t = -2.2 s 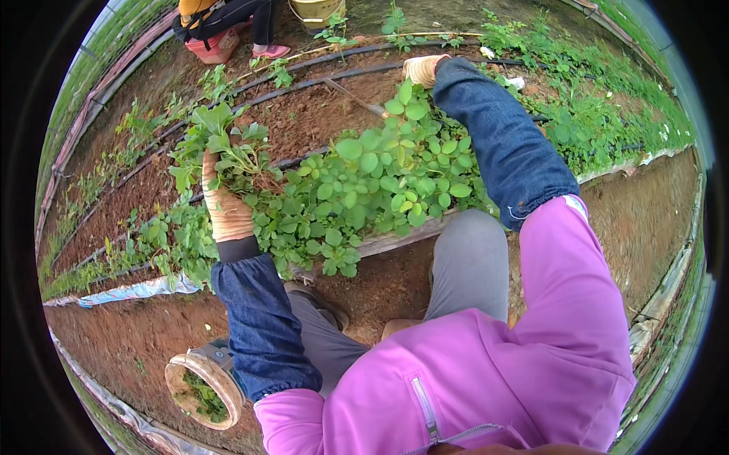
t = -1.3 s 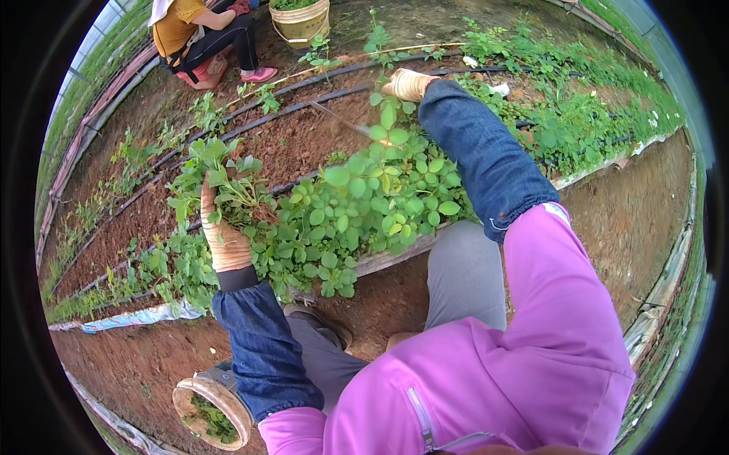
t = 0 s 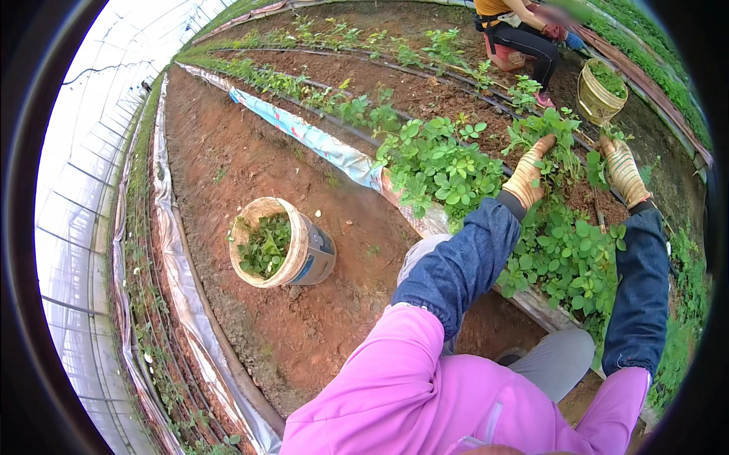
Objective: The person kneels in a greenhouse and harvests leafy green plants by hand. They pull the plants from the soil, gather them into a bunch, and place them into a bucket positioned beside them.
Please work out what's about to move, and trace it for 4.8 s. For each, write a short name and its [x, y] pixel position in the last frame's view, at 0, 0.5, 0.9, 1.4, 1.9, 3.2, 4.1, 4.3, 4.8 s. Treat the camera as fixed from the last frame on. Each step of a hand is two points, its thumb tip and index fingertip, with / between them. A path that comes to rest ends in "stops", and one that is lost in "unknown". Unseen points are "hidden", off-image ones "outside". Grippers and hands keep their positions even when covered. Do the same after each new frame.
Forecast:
white and blue plastic bucket: [281, 242] [281, 242] [281, 242] [281, 242] [282, 248] [281, 275] stops
large bunch of leafy green plants: [549, 146] [570, 145] [425, 83] [271, 229] hidden hidden hidden hidden hidden
left hand: [549, 135]/[561, 138] [579, 155]/[581, 155] [455, 102]/[460, 90] [278, 235]/[258, 227] [304, 261]/[297, 255] [314, 229]/[311, 222] [355, 123]/[348, 120] [349, 121]/[343, 123] [392, 138]/[390, 130]
right hand: [602, 141]/[603, 150] [581, 149]/[582, 143] [638, 219]/[634, 198] [641, 324]/[642, 295] [563, 336]/[558, 318] [512, 312]/[506, 310] [504, 309]/[499, 311] [503, 310]/[499, 311] [497, 314]/[495, 317]

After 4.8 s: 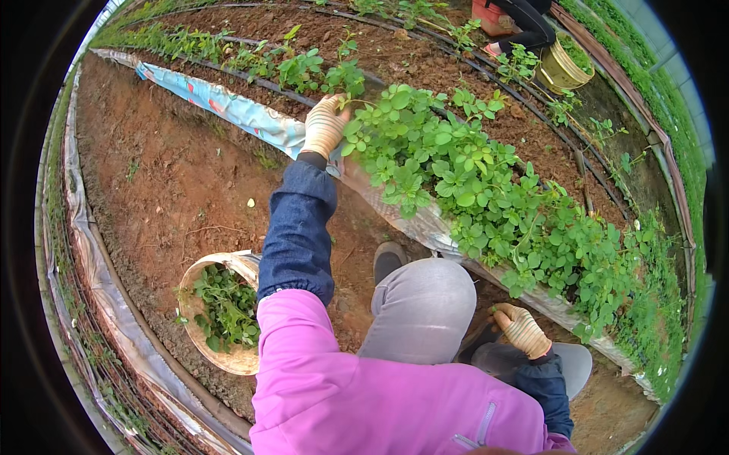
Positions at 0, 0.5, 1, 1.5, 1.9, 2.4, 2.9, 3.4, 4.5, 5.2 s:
small bunch of leafy green plants: hidden hidden hidden hidden hidden hidden [376, 122] [263, 148] [371, 124] [325, 124]
left hand: [348, 107]/[344, 96] [340, 105]/[338, 98] [399, 186]/[387, 164] [401, 156]/[395, 147] [392, 155]/[387, 142] [399, 157]/[395, 145] [390, 128]/[391, 125] [288, 123]/[286, 122] [396, 143]/[371, 138] [344, 128]/[343, 122]
right hand: [499, 313]/[492, 312] [498, 322]/[493, 320] [481, 320]/[478, 312] [491, 335]/[486, 328] [482, 293]/[475, 290] [437, 226]/[431, 232] [418, 185]/[417, 177] [425, 187]/[421, 178] [422, 190]/[416, 182] [417, 191]/[413, 180]

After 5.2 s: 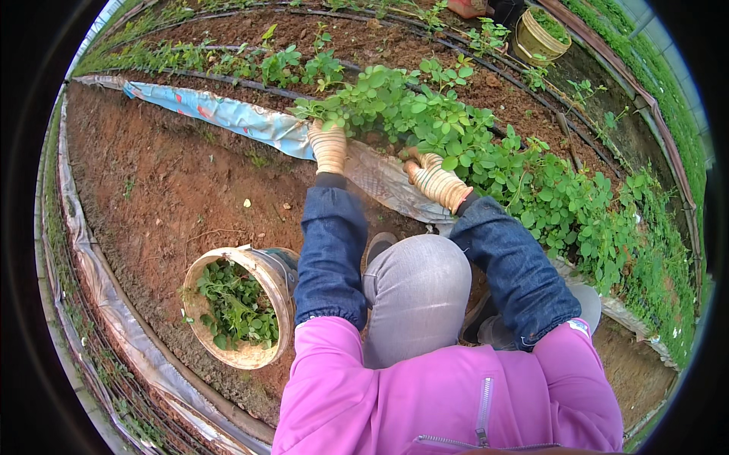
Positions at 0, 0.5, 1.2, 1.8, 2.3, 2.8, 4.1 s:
small bunch of leafy green plants: [317, 111] [307, 99] [332, 82] [333, 85] [333, 85] [327, 89] [337, 86]
left hand: [335, 114]/[334, 109] [315, 93]/[316, 98] [347, 94]/[328, 95] [349, 98]/[327, 97] [353, 101]/[328, 96] [347, 105]/[322, 99] [355, 100]/[331, 94]
right hand: [409, 165]/[404, 156] [412, 165]/[408, 157] [409, 131]/[415, 121] [420, 138]/[429, 138] [404, 113]/[409, 111] [408, 121]/[413, 116] [410, 104]/[412, 103]

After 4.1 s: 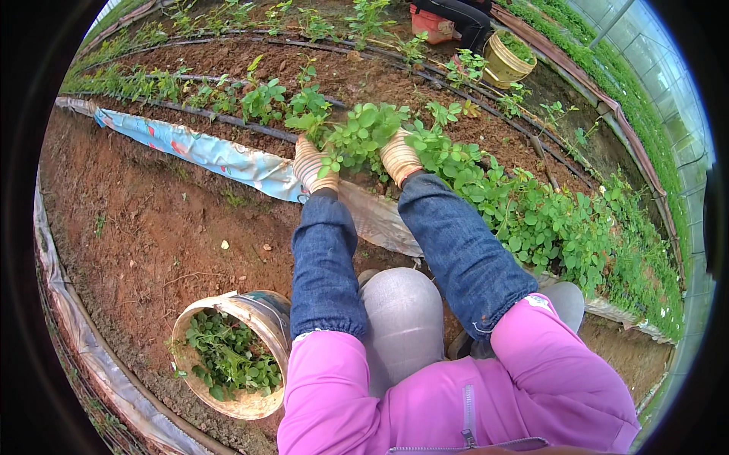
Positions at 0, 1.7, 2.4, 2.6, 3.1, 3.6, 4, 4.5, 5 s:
small bunch of leafy green plants: [309, 125] [306, 131] [300, 132] [302, 131] [326, 120] [309, 127] [304, 129] [302, 129] [299, 130]
small leafy green sprig: hidden [359, 73] [360, 63] [359, 93] hidden hidden hidden hidden hidden
left hand: [328, 139]/[303, 134] [330, 149]/[298, 141] [321, 150]/[292, 143] [332, 144]/[303, 137] [333, 147]/[303, 138] [324, 142]/[308, 135] [319, 145]/[308, 138] [294, 139]/[304, 134] [326, 143]/[308, 133]
right hand: [382, 139]/[383, 137] [360, 88]/[366, 85] [357, 79]/[362, 77] [373, 107]/[383, 97] [366, 129]/[364, 126] [365, 142]/[354, 140] [357, 139]/[348, 135] [370, 149]/[376, 138] [382, 140]/[386, 135]

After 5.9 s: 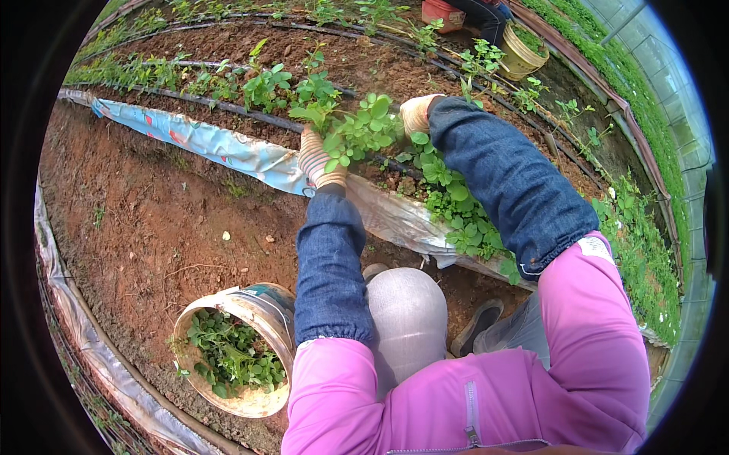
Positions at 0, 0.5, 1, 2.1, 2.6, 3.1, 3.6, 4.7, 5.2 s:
small bunch of leafy green plants: [313, 116] [310, 118] [315, 116] [311, 119] [314, 118] [310, 118] [314, 120] [299, 120] [277, 145]
left hand: [308, 124]/[316, 118] [309, 124]/[316, 120] [336, 128]/[318, 123] [318, 131]/[307, 127] [333, 133]/[311, 121] [317, 130]/[309, 124] [325, 135]/[312, 124] [315, 126]/[301, 124] [293, 151]/[287, 142]
right hand: [410, 134]/[411, 129] [382, 111]/[387, 100] [365, 138]/[353, 133] [389, 103]/[393, 101] [375, 118]/[373, 112] [405, 123]/[405, 118] [384, 102]/[393, 96] [389, 118]/[396, 112] [362, 110]/[374, 108]

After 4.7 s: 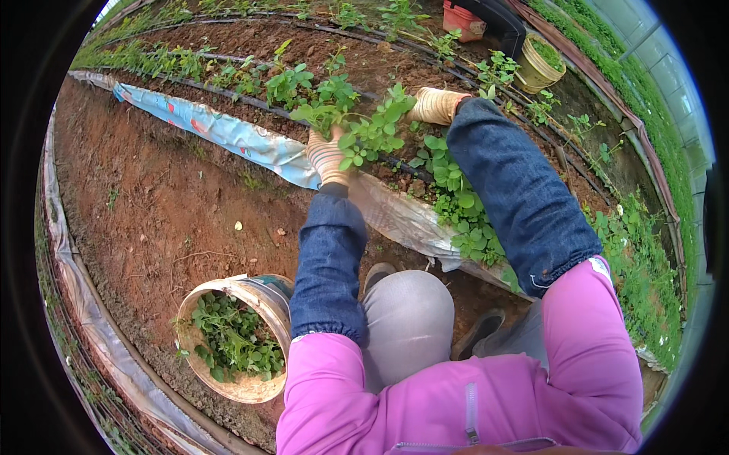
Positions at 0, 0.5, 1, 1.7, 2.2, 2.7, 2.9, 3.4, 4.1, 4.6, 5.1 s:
small bunch of leafy green plants: [319, 118] [296, 141] [370, 125] [364, 113] [366, 132] [370, 130] [375, 121] [362, 115] [356, 115] [306, 139] [324, 128]
left hand: [334, 125]/[321, 122] [311, 147]/[306, 139] [375, 147]/[359, 133] [365, 128]/[353, 125] [377, 151]/[375, 147] [387, 145]/[381, 140] [390, 137]/[380, 130] [382, 128]/[375, 129] [375, 131]/[366, 136] [330, 145]/[324, 144] [341, 146]/[334, 139]
right hand: [405, 123]/[413, 117] [380, 113]/[392, 112] [386, 111]/[395, 113] [384, 110]/[392, 108] [394, 130]/[405, 131] [390, 121]/[396, 129] [398, 126]/[405, 126] [397, 124]/[398, 123] [400, 92]/[410, 91] [400, 103]/[404, 101] [395, 163]/[393, 145]

